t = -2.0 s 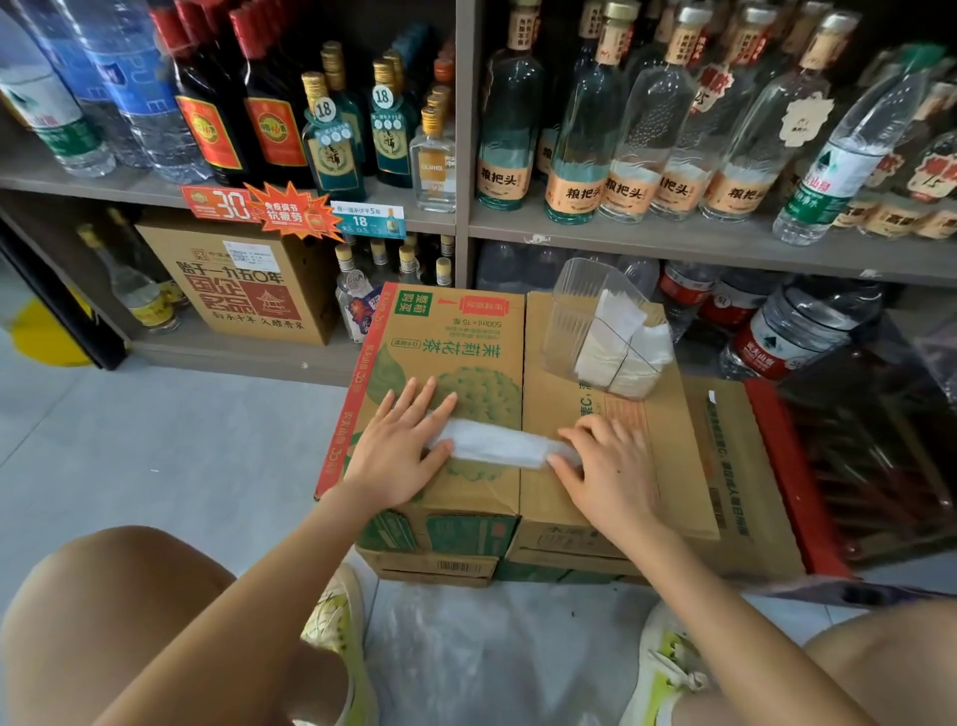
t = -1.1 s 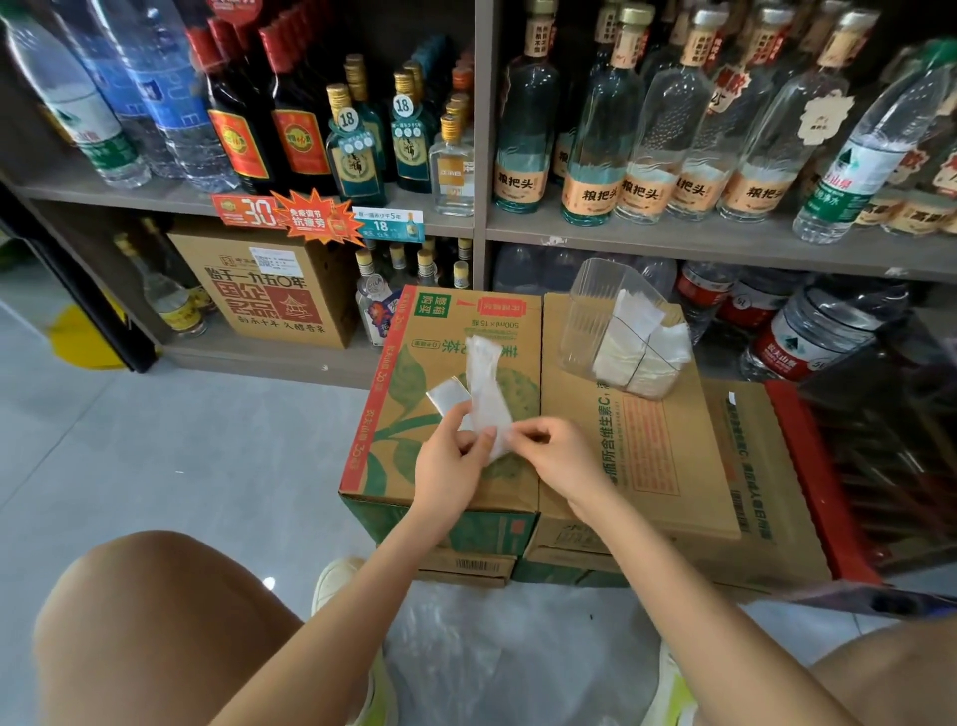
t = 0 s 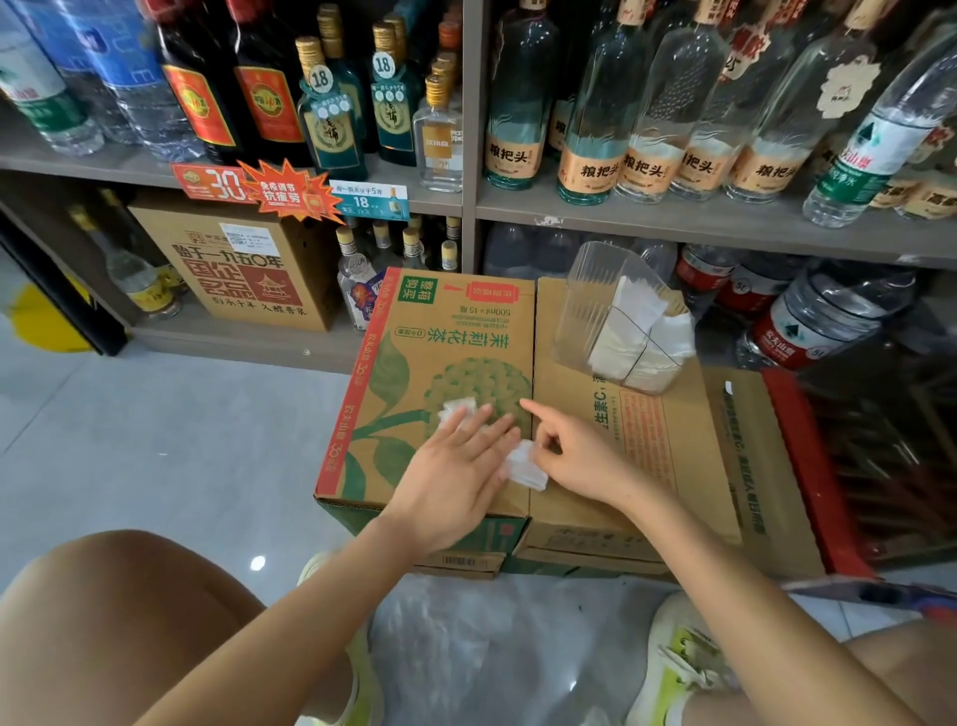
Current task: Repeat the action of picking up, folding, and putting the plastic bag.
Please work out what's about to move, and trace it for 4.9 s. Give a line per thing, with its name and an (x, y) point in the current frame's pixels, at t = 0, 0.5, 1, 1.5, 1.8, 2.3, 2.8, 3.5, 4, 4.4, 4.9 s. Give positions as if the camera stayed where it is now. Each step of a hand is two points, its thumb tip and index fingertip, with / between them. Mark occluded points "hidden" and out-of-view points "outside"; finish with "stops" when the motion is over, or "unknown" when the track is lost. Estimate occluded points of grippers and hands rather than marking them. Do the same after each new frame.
thin translucent plastic bag: (505, 449) (456, 430) (491, 447) (494, 438) (503, 434) (510, 425) (490, 430) (482, 438) (477, 440) stops
left hand: (503, 461)/(514, 432) (523, 467)/(511, 434) (455, 457)/(460, 426) (460, 457)/(450, 435) (470, 473)/(469, 440) (475, 464)/(480, 453) (465, 456)/(468, 445) (454, 451)/(453, 445) (462, 420)/(465, 420) (468, 439)/(467, 442) (462, 449)/(470, 428)
right hand: (527, 444)/(511, 392) (525, 448)/(520, 415) (531, 447)/(523, 402) (537, 435)/(547, 452) (555, 423)/(559, 427) (532, 409)/(566, 389) (508, 436)/(496, 415) (506, 450)/(486, 430) (520, 461)/(479, 446) (508, 451)/(476, 443) (479, 443)/(482, 429)

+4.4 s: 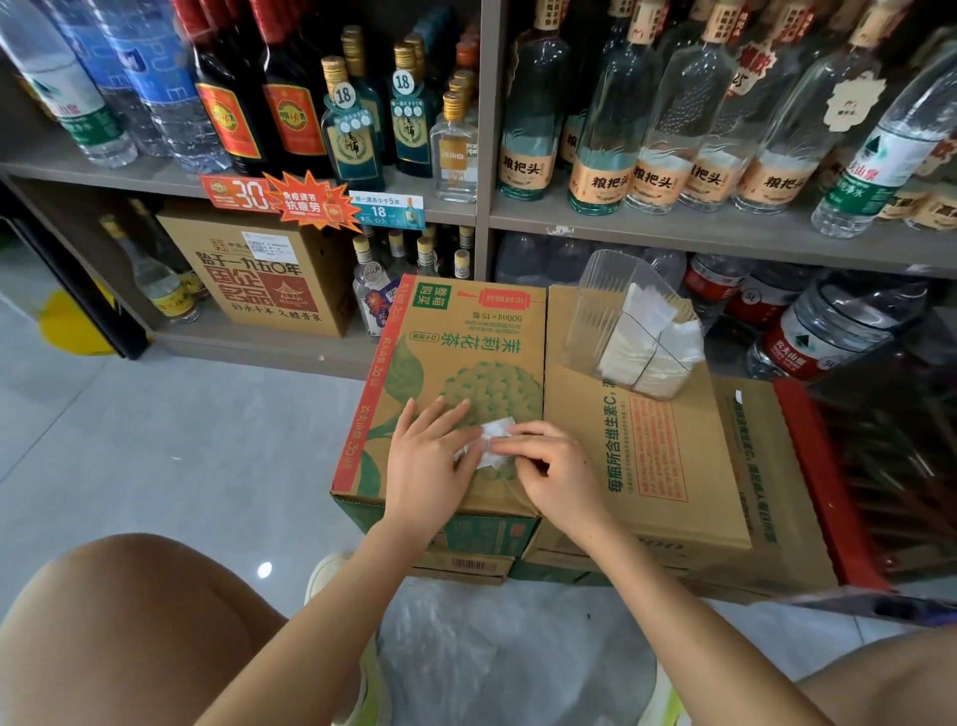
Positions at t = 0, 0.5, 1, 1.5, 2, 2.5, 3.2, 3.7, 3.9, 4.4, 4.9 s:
thin translucent plastic bag: (493, 442) (492, 447) (489, 448) (492, 442) (667, 366) (683, 332) (675, 366) (665, 365) (679, 351) (676, 353) (711, 351)
left hand: (480, 440)/(478, 443) (474, 449)/(482, 429) (469, 469)/(478, 437) (476, 470)/(474, 440) (563, 364)/(548, 332) (623, 309)/(587, 261) (617, 342)/(598, 284) (612, 336)/(592, 279) (615, 329)/(597, 274) (624, 310)/(588, 260) (546, 343)/(518, 306)
right hand: (519, 453)/(488, 444) (490, 444)/(493, 431) (497, 437)/(493, 429) (500, 435)/(509, 438) (684, 366)/(704, 354) (686, 328)/(681, 314) (656, 373)/(667, 339) (646, 373)/(655, 338) (666, 361)/(682, 325) (652, 359)/(666, 324) (702, 439)/(710, 415)

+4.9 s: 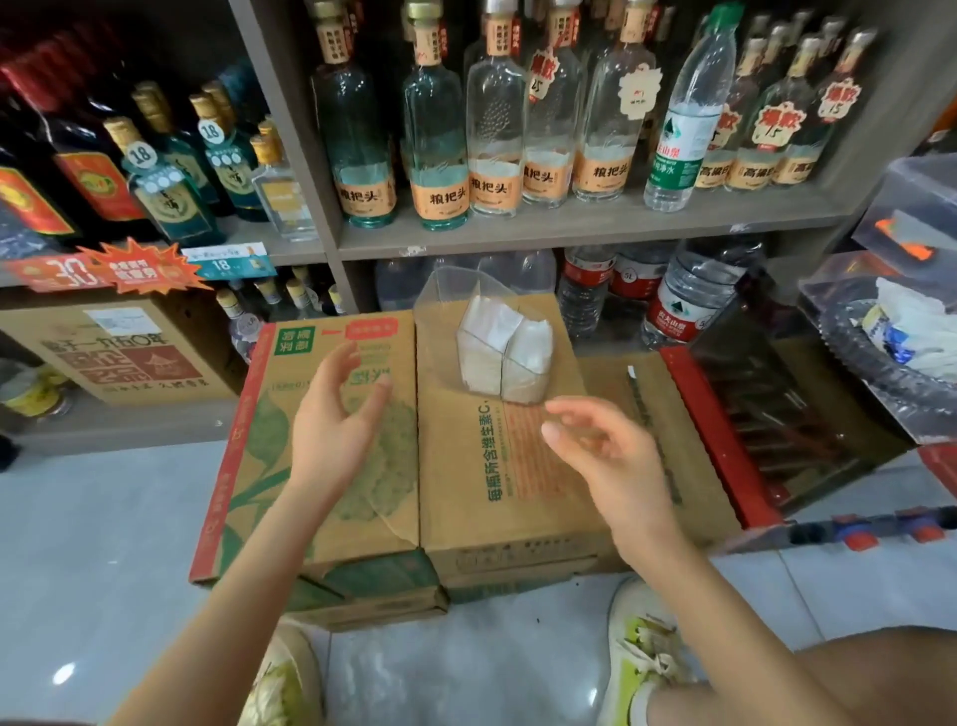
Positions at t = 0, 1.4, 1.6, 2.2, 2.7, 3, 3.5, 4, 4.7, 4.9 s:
thin translucent plastic bag: (411, 689) (411, 687) (422, 678) (428, 582) (409, 468) (412, 443) (431, 439) (428, 503) (396, 494) (379, 471)
left hand: (387, 370)/(357, 336) (279, 519)/(280, 485) (296, 533)/(291, 501) (368, 518)/(378, 515) (298, 420)/(293, 399) (403, 515)/(367, 452) (359, 461)/(356, 435) (341, 518)/(353, 463) (369, 408)/(381, 417) (310, 387)/(328, 399)
right hand: (539, 435)/(540, 409) (418, 677)/(423, 646) (408, 671)/(399, 649) (496, 442)/(488, 422) (437, 437)/(442, 398) (459, 405)/(451, 430) (403, 459)/(416, 363) (453, 427)/(460, 442) (415, 476)/(424, 404) (436, 494)/(444, 426)

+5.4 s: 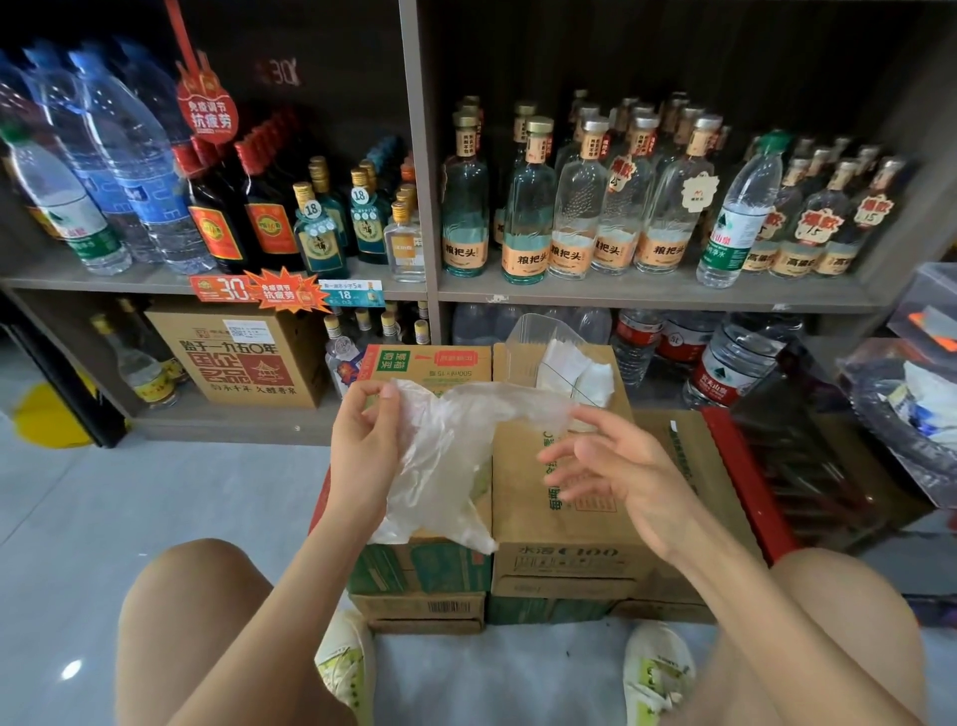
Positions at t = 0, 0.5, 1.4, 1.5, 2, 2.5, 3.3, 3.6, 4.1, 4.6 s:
thin translucent plastic bag: (449, 452) (442, 458) (467, 439) (470, 443) (471, 460) (475, 485) (468, 483) (465, 485) (460, 474) (482, 474)
left hand: (390, 381)/(403, 395) (342, 385)/(357, 393) (405, 456)/(413, 478) (417, 463)/(415, 477) (375, 489)/(375, 490) (429, 453)/(420, 429) (439, 551)/(434, 515) (409, 528)/(418, 506) (394, 439)/(397, 455) (448, 465)/(445, 448)
right hand: (564, 441)/(555, 408) (589, 430)/(584, 426) (498, 470)/(499, 470) (501, 471)/(502, 467) (578, 484)/(574, 472) (508, 451)/(511, 415) (491, 577)/(488, 536) (508, 516)/(495, 512) (499, 443)/(492, 450) (500, 444)/(492, 447)

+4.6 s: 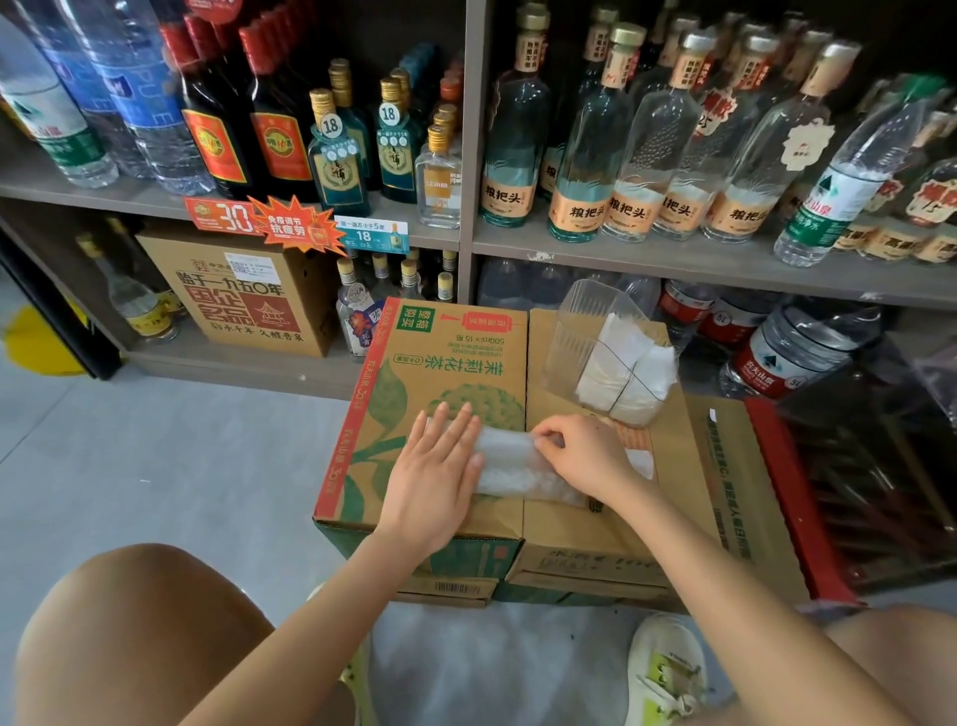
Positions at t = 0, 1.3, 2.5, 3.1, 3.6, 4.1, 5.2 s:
thin translucent plastic bag: (513, 463) (520, 463) (528, 485) (548, 488) (525, 496) (506, 444) (468, 480)
left hand: (477, 451)/(472, 428) (489, 466)/(484, 434) (495, 486)/(491, 458) (496, 488)/(498, 440) (522, 518)/(515, 494) (501, 462)/(498, 453) (450, 440)/(420, 402)
right hand: (536, 430)/(525, 432) (537, 502)/(532, 492) (564, 456)/(554, 437) (604, 491)/(608, 444) (560, 505)/(559, 483) (567, 453)/(556, 430) (487, 480)/(491, 467)

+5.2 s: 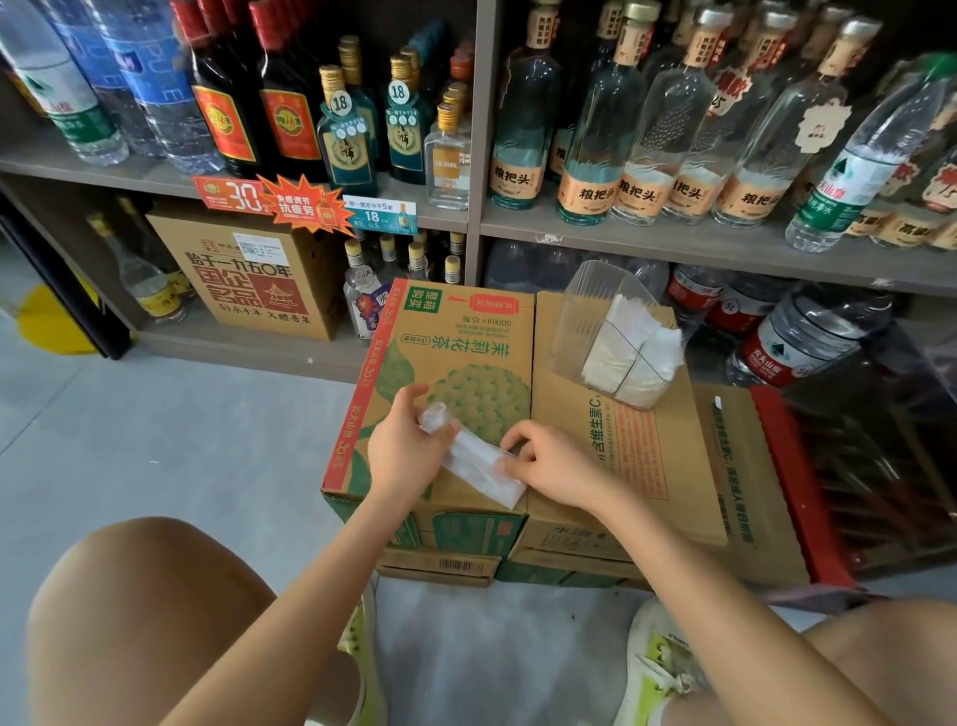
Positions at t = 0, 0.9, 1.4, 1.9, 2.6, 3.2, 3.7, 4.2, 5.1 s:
thin translucent plastic bag: (474, 457) (456, 452) (470, 463) (493, 454) (511, 439) (491, 447) (467, 457) (477, 461) (475, 464)
left hand: (456, 417)/(427, 380) (499, 476)/(481, 444) (434, 467)/(441, 439) (469, 485)/(451, 457) (473, 480)/(478, 456) (476, 465)/(484, 453) (465, 473)/(456, 433) (461, 484)/(468, 458) (464, 477)/(456, 451)
right hand: (492, 457)/(497, 444) (501, 474)/(501, 448) (505, 468)/(496, 423) (518, 458)/(539, 466) (537, 434)/(549, 405) (512, 449)/(503, 414) (509, 477)/(506, 408) (490, 445)/(492, 404) (484, 454)/(474, 427)

